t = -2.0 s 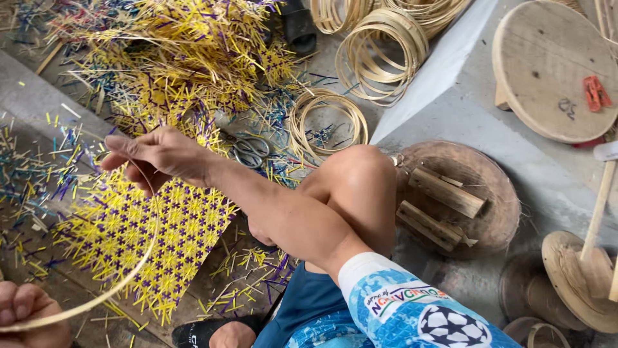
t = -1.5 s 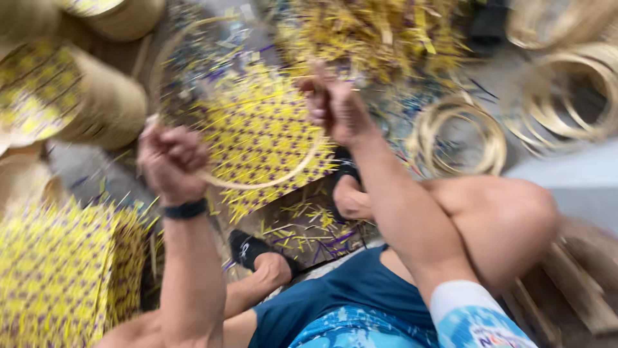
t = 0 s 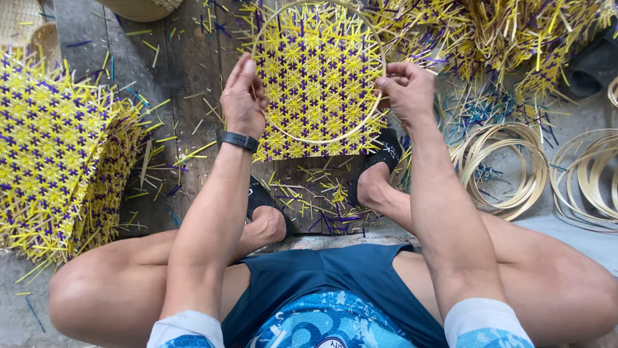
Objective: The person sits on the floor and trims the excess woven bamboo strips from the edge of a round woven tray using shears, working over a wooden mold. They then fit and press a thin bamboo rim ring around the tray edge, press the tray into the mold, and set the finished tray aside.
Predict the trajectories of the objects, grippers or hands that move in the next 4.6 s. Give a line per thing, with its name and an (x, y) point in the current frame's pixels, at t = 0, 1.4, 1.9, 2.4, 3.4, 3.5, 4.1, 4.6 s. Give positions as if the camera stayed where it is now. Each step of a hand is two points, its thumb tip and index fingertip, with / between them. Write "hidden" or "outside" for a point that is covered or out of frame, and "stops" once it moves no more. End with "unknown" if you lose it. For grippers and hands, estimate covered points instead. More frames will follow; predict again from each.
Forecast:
thin bamboo rim ring: (318, 71) (317, 98) (321, 94) (326, 94) (320, 100) (327, 86) (294, 117) (297, 109)
yellow and purple woven mat: (317, 82) (317, 82) (317, 82) (325, 86) (320, 97) (327, 87) (295, 114) (298, 105)
metal shears: (422, 113) (422, 113) (422, 113) (422, 113) (422, 113) (422, 113) (419, 106) (435, 163)
left hand: (250, 65)/(251, 56) (272, 103)/(268, 95) (270, 91)/(266, 89) (313, 46)/(313, 50) (325, 70)/(308, 59) (330, 75)/(314, 48) (268, 148)/(277, 135) (316, 121)/(283, 83)
right hand: (379, 80)/(382, 71) (364, 88)/(366, 84) (365, 86)/(369, 82) (300, 146)/(294, 115) (400, 42)/(399, 46) (481, 74)/(488, 74) (408, 120)/(430, 103) (416, 176)/(430, 181)

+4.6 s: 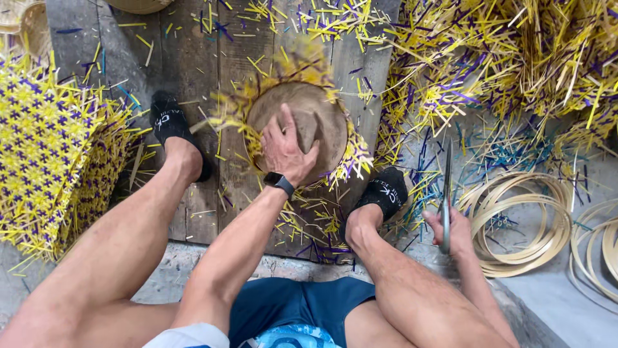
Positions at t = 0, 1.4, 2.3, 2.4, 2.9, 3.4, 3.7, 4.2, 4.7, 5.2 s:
thin bamboo rim ring: (297, 132) (329, 138) (329, 141) (327, 140) (326, 142) (327, 142) (327, 146) stops
yellow and purple woven mat: (297, 130) (330, 136) (328, 141) (326, 139) (325, 141) (327, 140) (326, 144) stops
round wooden mold: (298, 130) (332, 137) (331, 140) (329, 138) (328, 141) (328, 143) (327, 148) stops
metal shears: (446, 201) (394, 146) (378, 127) (380, 127) (384, 132) (378, 124) (386, 130) (376, 122) (376, 124) (380, 127)
left hand: (319, 144)/(283, 104) (346, 158)/(325, 112) (335, 165)/(336, 115) (330, 166)/(337, 118) (320, 167)/(343, 124) (348, 157)/(298, 120) (344, 171)/(311, 117) (332, 185)/(329, 121) (343, 167)/(311, 119) (333, 176)/(324, 119)
right hand: (423, 213)/(436, 218) (395, 166)/(419, 155) (391, 137)/(416, 136) (394, 136)/(413, 135) (393, 142)/(414, 143) (393, 134)/(404, 121) (401, 142)/(413, 128) (403, 127)/(411, 124) (395, 135)/(405, 123) (394, 137)/(407, 132)

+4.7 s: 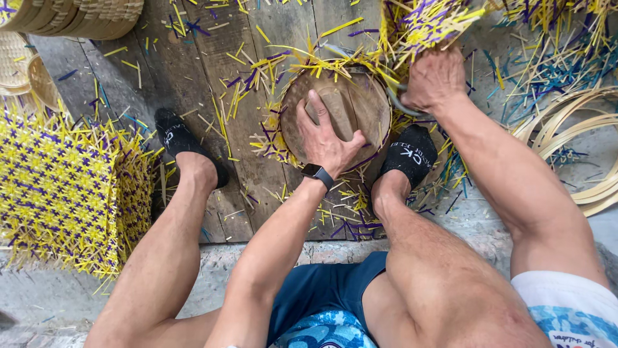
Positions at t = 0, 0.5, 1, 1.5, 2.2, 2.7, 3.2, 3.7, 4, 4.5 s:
metal shears: (386, 73) (392, 76) (388, 79) (386, 76) (387, 82) (386, 87) (394, 97) (385, 82) (396, 83) (390, 85)
left hand: (358, 132)/(308, 90) (350, 145)/(322, 85) (339, 152)/(330, 88) (333, 149)/(333, 92) (361, 132)/(328, 95) (359, 132)/(330, 95) (361, 131)/(332, 94) (361, 136)/(340, 96) (357, 144)/(346, 101) (353, 157)/(355, 116)
right hand: (412, 79)/(422, 61) (412, 83)/(427, 72) (412, 82)/(423, 73) (413, 86)/(424, 80) (405, 98)/(425, 67) (401, 107)/(423, 78) (416, 117)/(428, 97) (403, 98)/(422, 79) (414, 93)/(429, 78) (409, 91)/(429, 74)

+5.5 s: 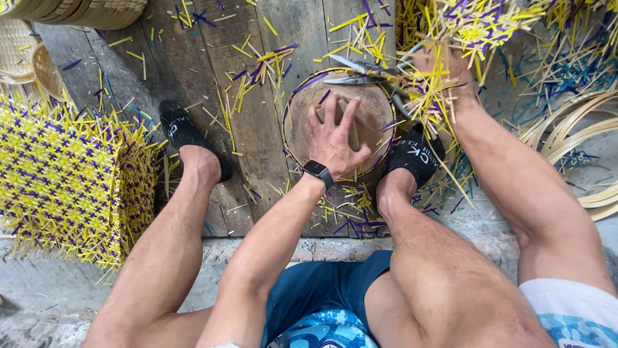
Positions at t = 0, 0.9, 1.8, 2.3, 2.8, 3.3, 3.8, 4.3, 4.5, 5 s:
thin bamboo rim ring: (339, 123) (335, 128) (335, 128) (336, 129) (337, 133) (336, 128) (334, 96) (333, 94) (320, 79) (335, 77)
yellow and purple woven mat: (339, 123) (335, 128) (335, 128) (336, 129) (337, 133) (336, 128) (334, 96) (333, 94) (320, 79) (335, 77)
round wooden mold: (339, 123) (336, 129) (336, 129) (336, 129) (341, 134) (336, 129) (332, 96) (332, 95) (320, 80) (389, 106)
metal shears: (388, 75) (539, 26) outside (493, 72) stops
bunch of yellow and purple woven offcuts: (475, 27) (472, 15) outside hidden hidden hidden hidden hidden hidden hidden
left hand: (363, 147)/(358, 98) (349, 162)/(369, 117) (350, 156)/(363, 115) (348, 75)/(338, 75) (356, 78)/(347, 73) (287, 127)/(282, 124) (291, 133)/(297, 130) (310, 140)/(301, 130) (298, 129)/(285, 100) (291, 89)/(285, 68)
right hand: (428, 61)/(429, 55) (500, 24)/(516, 30) (527, 0)/(558, 5) (407, 120)/(413, 110) (389, 118)/(395, 120) (388, 116)/(400, 113) (391, 114)/(387, 112) (383, 116)/(386, 114) (387, 99)/(402, 78) (417, 99)/(397, 82)

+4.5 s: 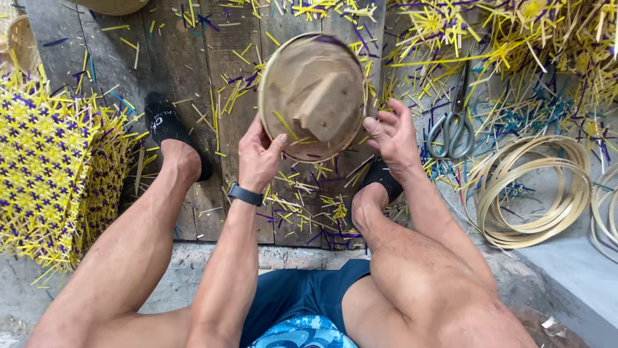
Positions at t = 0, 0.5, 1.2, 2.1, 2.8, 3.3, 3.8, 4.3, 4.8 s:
thin bamboo rim ring: (313, 98) (328, 97) (277, 94) (333, 70) outside outside hidden hidden hidden
yellow and purple woven mat: (313, 98) (328, 97) (277, 94) (333, 70) outside outside hidden hidden hidden
round wooden mold: (315, 98) (372, 128) (350, 116) hidden (314, 103) stops
yellow and purple woven mat: (43, 169) (43, 169) (43, 169) (43, 169) (43, 169) (43, 169) outside outside outside
left hand: (286, 140)/(278, 112) (289, 101)/(284, 82) (200, 72)/(218, 71) (328, 146)/(335, 125) outside (79, 14)/outside (66, 151)/(65, 150) (108, 160)/(54, 144) (78, 158)/(62, 152)
right hand: (368, 123)/(381, 108) (394, 127)/(377, 111) (390, 136)/(380, 129) (384, 142)/(381, 135) (387, 138)/(386, 131) (386, 135)/(384, 129) (385, 128)/(383, 123) stops

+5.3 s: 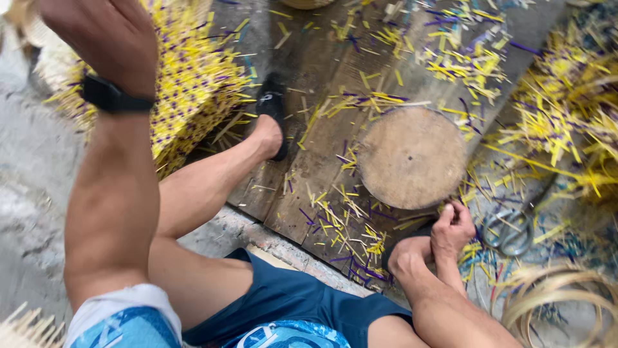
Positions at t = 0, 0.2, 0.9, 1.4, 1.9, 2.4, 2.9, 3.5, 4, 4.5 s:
yellow and purple woven mat: (316, 89) (439, 116) (418, 162) (417, 175) (415, 168) stops
thin bamboo rim ring: hidden hidden hidden hidden hidden outside outside outside (617, 308) outside
left hand: (164, 7)/outside (357, 171)/(376, 158) (377, 212)/(413, 177) (362, 223)/(407, 186) (357, 224)/(401, 186) (358, 222)/(401, 184) (357, 219)/(401, 181) (473, 294)/(502, 260) (525, 197)/(539, 212) (513, 203)/(503, 258)
right hand: (453, 205)/(452, 199) (492, 216)/(475, 199) (450, 207)/(454, 203) (486, 241)/(500, 242) (508, 339)/(510, 341) outside outside outside outside (520, 276)/(542, 270)

